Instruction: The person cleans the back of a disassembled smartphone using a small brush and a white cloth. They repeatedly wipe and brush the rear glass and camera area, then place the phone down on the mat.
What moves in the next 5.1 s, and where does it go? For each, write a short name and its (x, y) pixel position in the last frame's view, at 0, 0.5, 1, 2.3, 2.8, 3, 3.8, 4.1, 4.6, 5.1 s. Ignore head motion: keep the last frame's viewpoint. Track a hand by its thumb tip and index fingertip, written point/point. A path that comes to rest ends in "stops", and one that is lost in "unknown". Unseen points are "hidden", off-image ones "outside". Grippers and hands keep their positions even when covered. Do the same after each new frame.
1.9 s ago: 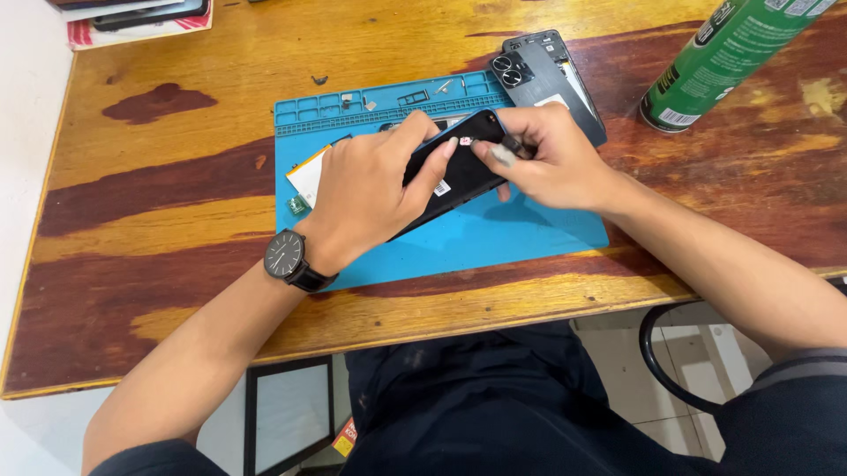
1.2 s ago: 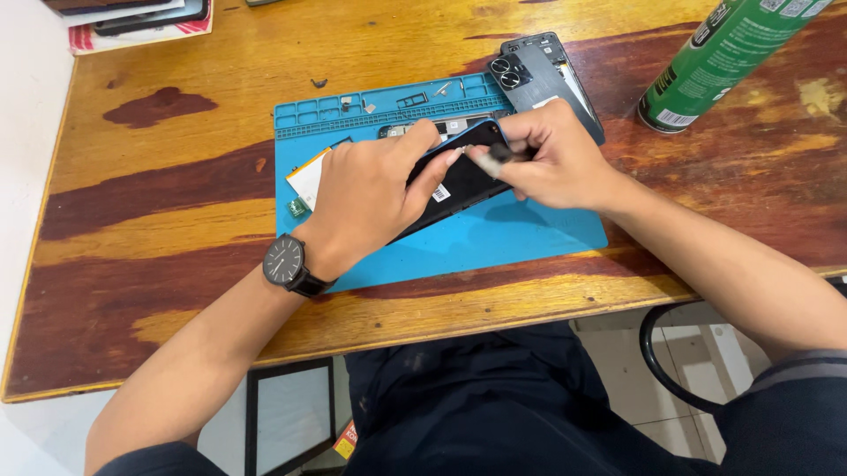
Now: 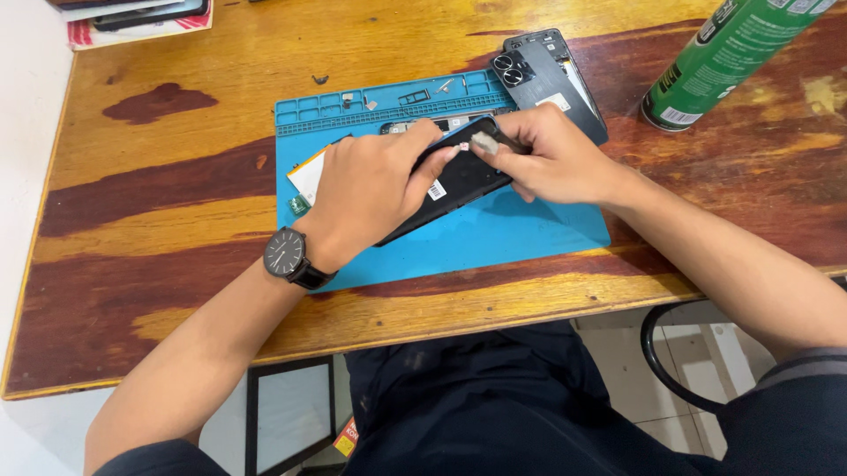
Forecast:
right hand: (477, 150)/(485, 169) (479, 153)/(497, 173) (478, 157)/(480, 169) (478, 156)/(480, 171) (476, 163)/(512, 175) (476, 160)/(497, 174) (490, 159)/(493, 167) (481, 157)/(494, 167) (477, 167)/(482, 165) (478, 166)/(489, 170)

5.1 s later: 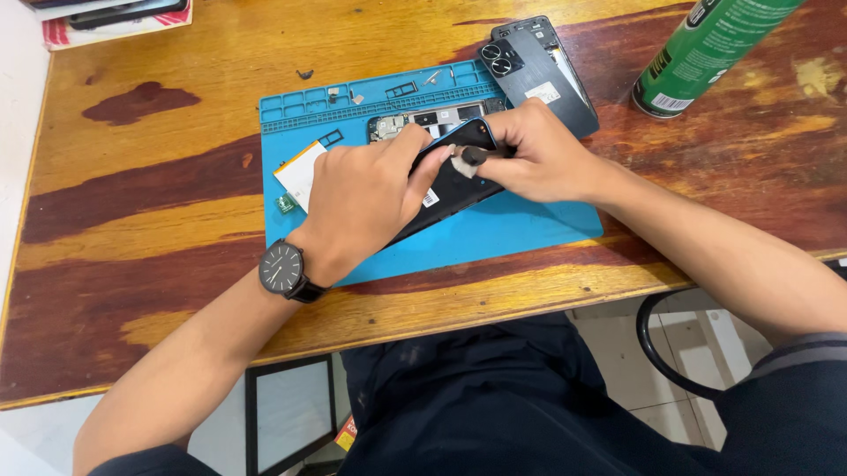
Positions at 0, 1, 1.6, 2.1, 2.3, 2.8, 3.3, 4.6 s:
black phone back cover: (427, 190) (426, 193) (427, 191) (425, 195) (424, 194) (428, 195) (393, 159) (393, 184)
small black brush with white bristles: (499, 153) (499, 153) (499, 152) (498, 160) (497, 158) (501, 152) (486, 140) (491, 146)
left hand: (448, 154)/(420, 149) (449, 155)/(422, 153) (448, 156)/(423, 154) (448, 159)/(423, 155) (447, 158)/(422, 158) (445, 152)/(423, 157) (422, 139)/(393, 123) (433, 167)/(406, 147)
right hand: (467, 162)/(478, 166) (465, 161)/(483, 170) (464, 161)/(489, 175) (463, 167)/(489, 172) (466, 165)/(482, 172) (464, 156)/(494, 173) (471, 160)/(477, 126) (470, 150)/(451, 122)

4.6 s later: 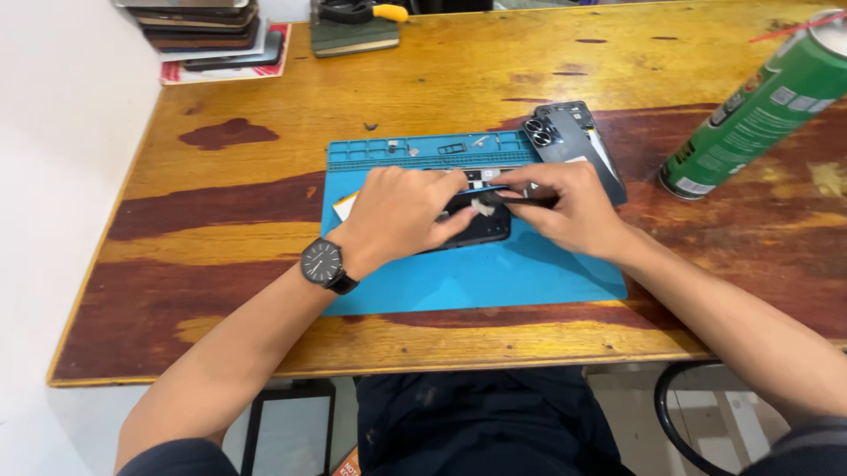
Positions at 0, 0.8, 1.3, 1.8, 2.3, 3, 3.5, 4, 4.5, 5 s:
black phone back cover: (437, 222) (446, 223) (447, 221) (448, 219) (450, 219) (451, 222) stops
small black brush with white bristles: (525, 201) (514, 204) (515, 205) (513, 200) (511, 200) (518, 208) (516, 211) (507, 215) stops
left hand: (474, 212)/(453, 192) (467, 212)/(461, 195) (470, 214)/(464, 193) (473, 211)/(465, 194) (472, 211)/(465, 201) (472, 219)/(469, 200) stops
right hand: (506, 202)/(493, 177) (496, 210)/(488, 200) (499, 214)/(487, 200) (498, 210)/(489, 199) (492, 211)/(499, 205) (505, 217)/(488, 202) (501, 218)/(492, 205) (499, 224)/(494, 215) stops

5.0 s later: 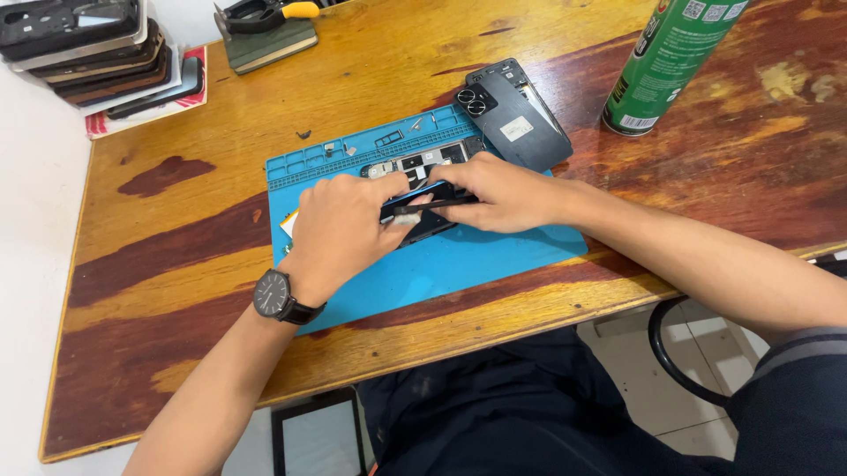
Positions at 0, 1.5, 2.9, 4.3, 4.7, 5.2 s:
black phone back cover: (396, 222) (400, 223) (444, 248) (444, 250) (440, 250) (434, 240)
small black brush with white bristles: (449, 202) (447, 201) (468, 144) (467, 147) (465, 146) (475, 138)
left hand: (417, 213)/(409, 194) (404, 209)/(400, 191) (423, 202)/(425, 213) (423, 202)/(425, 218) (417, 205)/(423, 214) (427, 199)/(407, 165)
right hand: (444, 214)/(436, 201) (440, 211)/(433, 191) (436, 207)/(452, 204) (442, 210)/(445, 208) (434, 207)/(444, 206) (434, 193)/(452, 192)

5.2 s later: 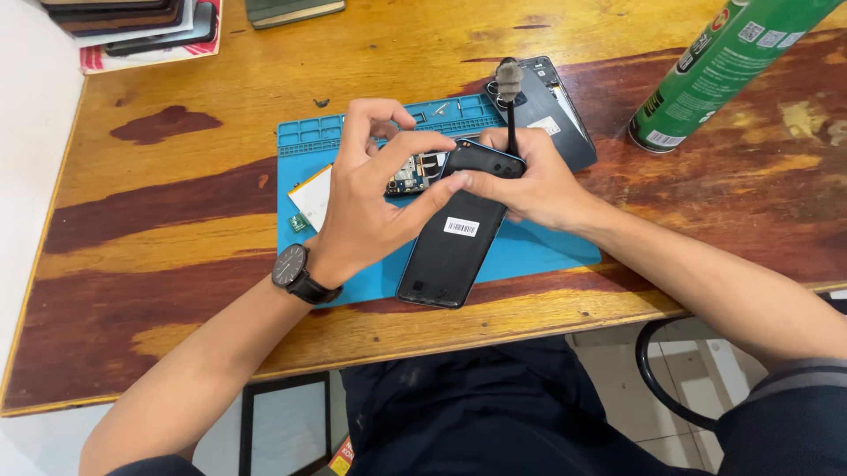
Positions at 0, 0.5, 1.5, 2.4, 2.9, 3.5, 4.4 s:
black phone back cover: (459, 225) (457, 221) (445, 210) (439, 227) stops
small black brush with white bristles: (512, 127) (518, 123) (507, 135) (485, 155) (484, 159) (491, 159) (491, 153)
left hand: (461, 181)/(448, 144) (452, 177)/(449, 168) (441, 172)/(445, 149) (447, 187)/(449, 175) (445, 185)/(444, 165) (459, 184)/(449, 167) (455, 196)/(433, 134)
right hand: (463, 178)/(480, 179) (461, 178)/(493, 177) (465, 167)/(488, 164) (467, 183)/(463, 180) (462, 185)/(461, 188) (463, 178)/(462, 174) (468, 164)/(468, 177)

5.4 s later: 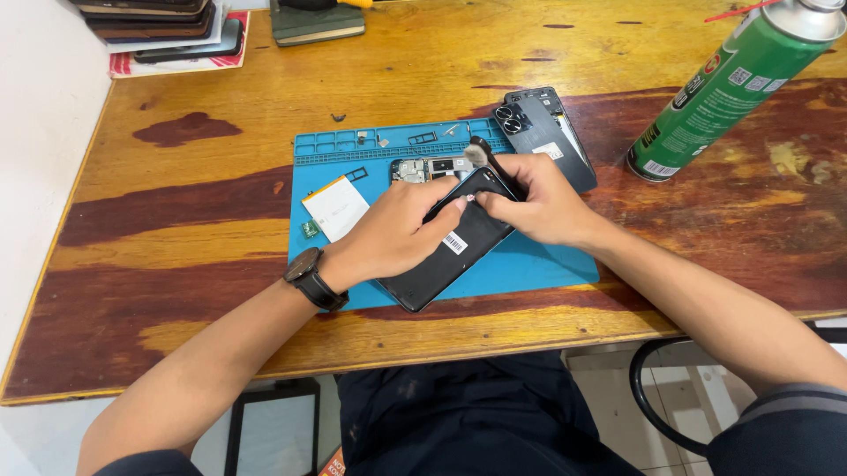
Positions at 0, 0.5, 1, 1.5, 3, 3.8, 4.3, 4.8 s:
black phone back cover: (449, 238) (448, 237) (446, 239) (444, 237) (451, 242) (448, 240) (446, 241) (429, 212)
small black brush with white bristles: (503, 173) (505, 172) (498, 178) (496, 175) (508, 180) (503, 177) (508, 192) (537, 137)
left hand: (461, 207)/(454, 212) (469, 225)/(474, 196) (483, 275)/(457, 181) (478, 265)/(450, 189) (485, 267)/(457, 192) (479, 264)/(452, 190) (479, 265)/(452, 196) (445, 173)/(426, 171)
right hand: (481, 200)/(476, 196) (478, 202)/(483, 205) (476, 201)/(469, 196) (472, 202)/(467, 200) (481, 205)/(484, 210) (476, 205)/(470, 205) (486, 208)/(483, 209) (501, 148)/(498, 149)

